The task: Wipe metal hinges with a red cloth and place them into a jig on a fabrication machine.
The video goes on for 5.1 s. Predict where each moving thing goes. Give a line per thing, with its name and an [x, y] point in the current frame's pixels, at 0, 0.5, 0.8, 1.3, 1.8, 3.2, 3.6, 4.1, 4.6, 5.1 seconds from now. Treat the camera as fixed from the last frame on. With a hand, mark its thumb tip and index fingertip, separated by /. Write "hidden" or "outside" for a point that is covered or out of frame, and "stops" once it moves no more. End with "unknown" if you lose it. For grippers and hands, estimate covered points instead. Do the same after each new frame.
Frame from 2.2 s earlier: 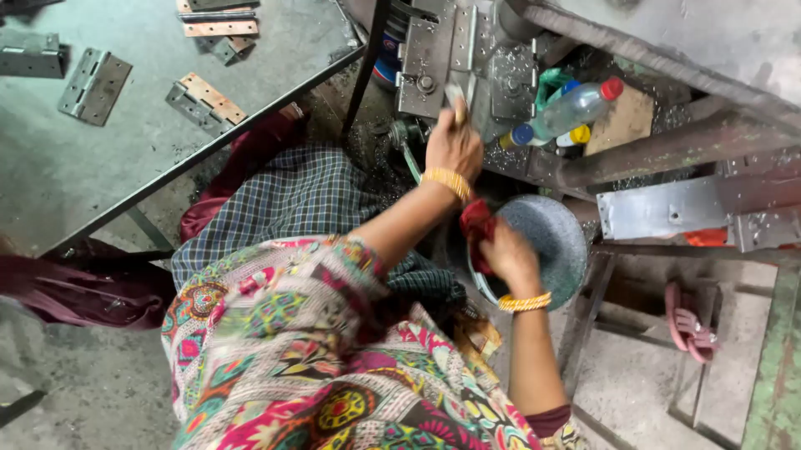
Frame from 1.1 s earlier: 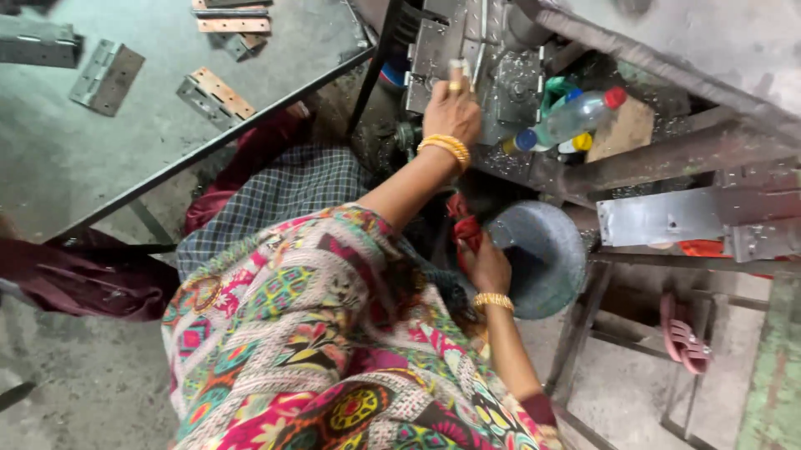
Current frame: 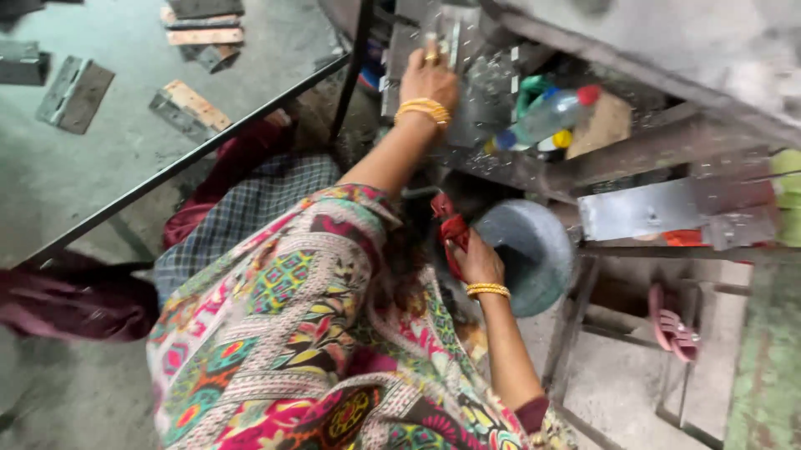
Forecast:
lever handle wrapped in red cloth: [453, 233] [465, 208] [462, 213] [455, 233] [453, 232] [452, 232] [464, 222] [449, 238] [455, 214] [469, 199]
steel hinge: [453, 31] [473, 124] [453, 97] [437, 79] [447, 83] [437, 69] [444, 56] [436, 50] [428, 40] hidden
left hand: [445, 78]/[440, 75] [470, 141]/[480, 123] [456, 127]/[447, 124] [446, 124]/[433, 124] [447, 127]/[435, 125] [436, 107]/[424, 107] [446, 98]/[432, 103] [438, 105]/[428, 95] [433, 101]/[426, 86] [231, 75]/[207, 41]
right hand: [447, 243]/[462, 229] [472, 220]/[486, 218] [472, 224]/[486, 216] [450, 242]/[472, 234] [451, 244]/[472, 235] [450, 246]/[466, 236] [468, 232]/[480, 234] [461, 247]/[467, 245] [454, 219]/[483, 219] [477, 190]/[505, 184]

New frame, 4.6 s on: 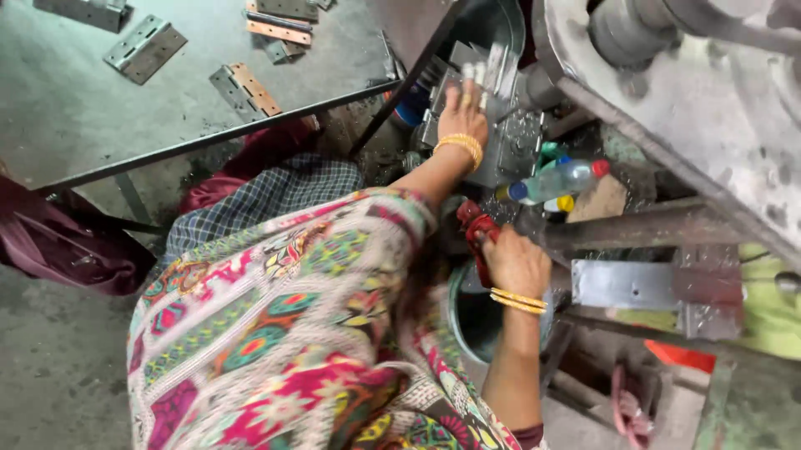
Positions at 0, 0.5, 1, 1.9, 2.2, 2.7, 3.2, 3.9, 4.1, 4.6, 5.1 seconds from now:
lever handle wrapped in red cloth: [481, 230] [501, 219] [478, 214] [465, 247] [466, 243] [467, 257] [476, 254] [468, 250] [481, 241] [461, 255] [493, 234]
steel hinge: hidden hidden [282, 25] [281, 54] [280, 47] [498, 134] [499, 117] [499, 101] [506, 83] [512, 75] [494, 152]
left hand: [484, 124]/[480, 109] [308, 47]/[297, 11] [271, 49]/[265, 28] [275, 82]/[276, 69] [290, 75]/[271, 58] [493, 178]/[482, 165] [497, 158]/[480, 151] [488, 134]/[475, 137] [501, 121]/[489, 122] [500, 116]/[489, 105] [481, 181]/[502, 162]
right hand: [479, 234]/[504, 242] [512, 212]/[537, 214] [490, 206]/[515, 210] [459, 262]/[480, 251] [459, 256]/[480, 247] [462, 262]/[484, 253] [470, 265]/[488, 259] [469, 260]/[481, 259] [476, 258]/[486, 257] [458, 263]/[475, 261] [489, 243]/[510, 244]

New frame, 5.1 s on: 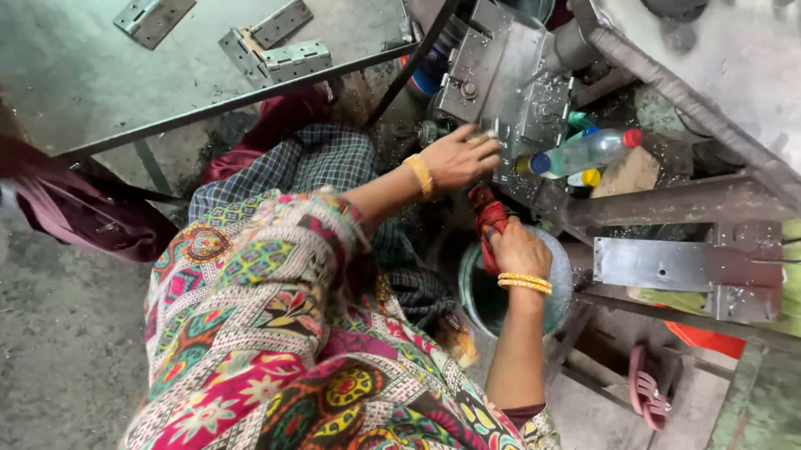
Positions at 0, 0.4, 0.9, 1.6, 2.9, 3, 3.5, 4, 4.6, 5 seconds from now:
lever handle wrapped in red cloth: [492, 220] [486, 228] [460, 252] [486, 231] [484, 234] [473, 236] [479, 232] [475, 231] [523, 269] [477, 234]
steel hinge: [493, 135] [506, 107] [493, 107] [506, 75] [505, 64] [500, 56] [498, 71] stops
dark steel hinge: [282, 22] [282, 22] [282, 22] [282, 22] [282, 22] [282, 22] [282, 22] [335, 40] [488, 195] [477, 117]
left hand: [479, 165]/[501, 146] [507, 137]/[500, 135] [492, 146]/[479, 143] [502, 122]/[490, 122] [499, 116]/[489, 104] [501, 121]/[492, 108] [313, 36]/[312, 39] [324, 56]/[334, 36] [488, 176]/[477, 170] [478, 136]/[479, 117]
right hand: [488, 229]/[509, 230] [488, 238]/[506, 233] [457, 254]/[472, 255] [485, 247]/[496, 254] [484, 250]/[496, 250] [468, 241]/[484, 246] [478, 241]/[503, 239] [473, 207]/[495, 188] [491, 198]/[487, 191] [483, 237]/[500, 233]

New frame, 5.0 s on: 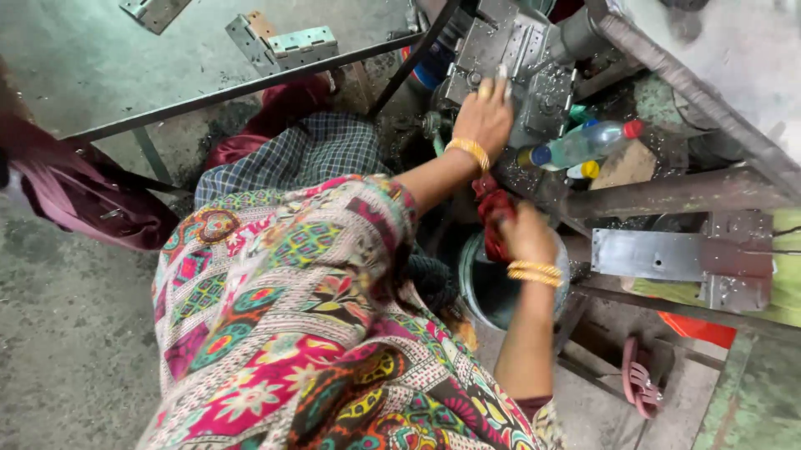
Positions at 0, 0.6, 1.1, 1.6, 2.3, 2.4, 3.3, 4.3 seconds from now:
lever handle wrapped in red cloth: [496, 209] [479, 224] [484, 229] [496, 212] [480, 219] [485, 216] [497, 210] [478, 218]
dark steel hinge: [504, 87] [519, 80] [519, 79] [527, 58] [537, 36] [522, 41] [511, 80] [525, 45]
left hand: [502, 109]/[504, 90] [509, 126]/[498, 118] [509, 116]/[496, 114] [521, 98]/[505, 106] [518, 82]/[509, 71] [510, 88]/[501, 75] [509, 135]/[497, 122] [518, 93]/[506, 90]
right hand: [501, 214]/[518, 211] [473, 233]/[497, 230] [482, 231]/[495, 233] [493, 223]/[500, 232] [482, 228]/[493, 229] [487, 219]/[497, 225] [494, 218]/[503, 215] [491, 228]/[500, 227]

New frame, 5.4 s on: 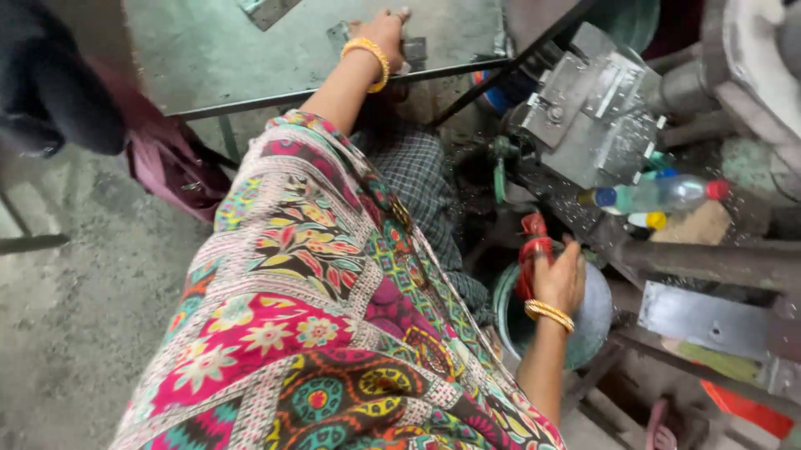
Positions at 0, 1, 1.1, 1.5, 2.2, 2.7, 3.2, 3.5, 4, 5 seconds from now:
lever handle wrapped in red cloth: [536, 251] [526, 254] [525, 258] [539, 245] [519, 253] [539, 246] [532, 243] [526, 245] [540, 236] [520, 249]
pale steel hinge: [408, 50] [574, 158] [570, 162] [582, 124] [588, 108] [610, 83] [569, 133] [609, 131] [573, 118] [595, 91]
left hand: [394, 55]/[405, 24] [567, 189]/[567, 170] [558, 200]/[560, 175] [567, 158]/[555, 153] [574, 142]/[558, 140] [586, 128]/[576, 119] [543, 163]/[551, 147] [630, 178]/[630, 166] [560, 169]/[550, 155] [574, 132]/[561, 127]
right hand: [539, 246]/[570, 237] [534, 268]/[541, 258] [527, 274]/[541, 263] [538, 260]/[551, 258] [519, 259]/[537, 260] [532, 251]/[545, 259] [531, 244]/[546, 248] [529, 244]/[541, 250] [541, 246]/[556, 251] [523, 261]/[534, 256]

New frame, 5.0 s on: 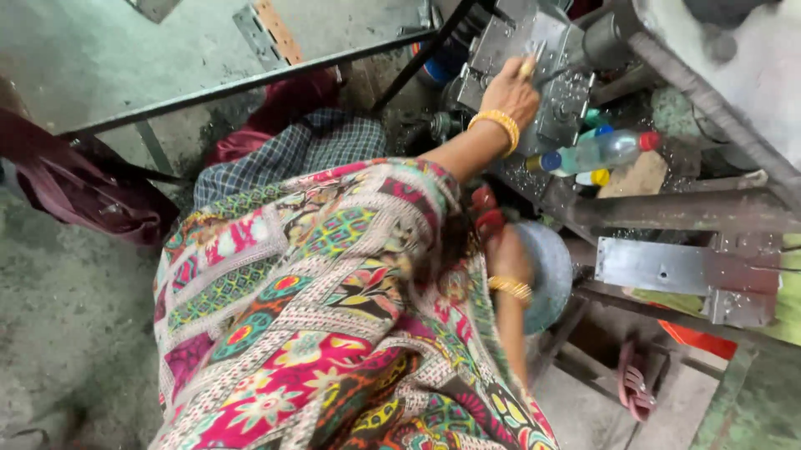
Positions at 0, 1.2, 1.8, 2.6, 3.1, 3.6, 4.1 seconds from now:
copper and grey hinge: [268, 35] [285, 20] [527, 106] [535, 79] [538, 63] [546, 43] [529, 117]
left hand: [526, 100]/[513, 96] outside [524, 155]/[523, 137] [529, 113]/[520, 94] [525, 107]/[521, 87] [536, 88]/[528, 74] [572, 140]/[573, 129]
right hand: [492, 234]/[502, 228] [484, 206]/[517, 194] [493, 233]/[500, 237] [477, 241]/[500, 238] [478, 245]/[494, 245] [482, 238]/[495, 238] [483, 231]/[506, 232]

